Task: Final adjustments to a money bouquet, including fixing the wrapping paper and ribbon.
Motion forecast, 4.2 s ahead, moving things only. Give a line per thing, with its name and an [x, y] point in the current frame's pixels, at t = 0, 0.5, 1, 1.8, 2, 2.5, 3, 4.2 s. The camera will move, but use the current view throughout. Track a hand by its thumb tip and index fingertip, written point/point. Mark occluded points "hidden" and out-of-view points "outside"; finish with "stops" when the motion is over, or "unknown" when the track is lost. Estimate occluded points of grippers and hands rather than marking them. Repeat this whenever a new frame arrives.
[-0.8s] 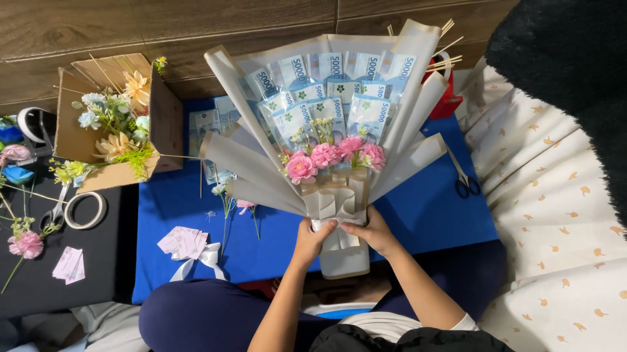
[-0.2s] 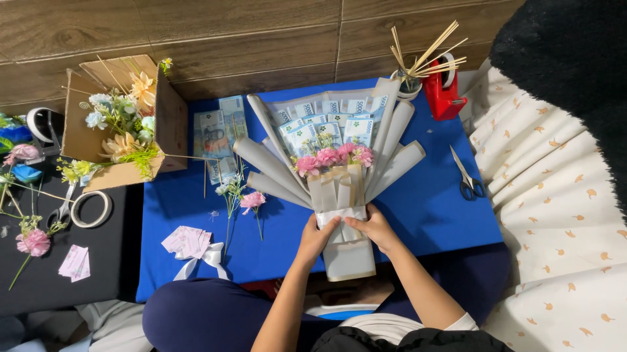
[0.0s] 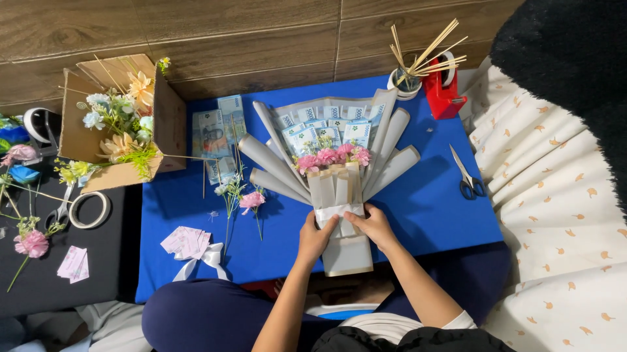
bunch of pink and pale blue flower sprigs: [241, 198] [241, 198] [241, 198] [241, 198] [241, 198] [242, 198] [217, 203] [128, 125]
left hand: [341, 214]/[322, 210] [333, 226]/[311, 211] [328, 226]/[309, 212] [323, 212]/[313, 197] [296, 211]/[295, 202] [259, 218]/[244, 222] [233, 218]/[237, 217] [142, 148]/[120, 131]
right hand: [339, 212]/[354, 207] [358, 224]/[366, 208] [361, 226]/[369, 208] [372, 201]/[368, 192] [395, 191]/[391, 189] [395, 192]/[390, 192] [395, 192]/[390, 193] [396, 197]/[393, 194]

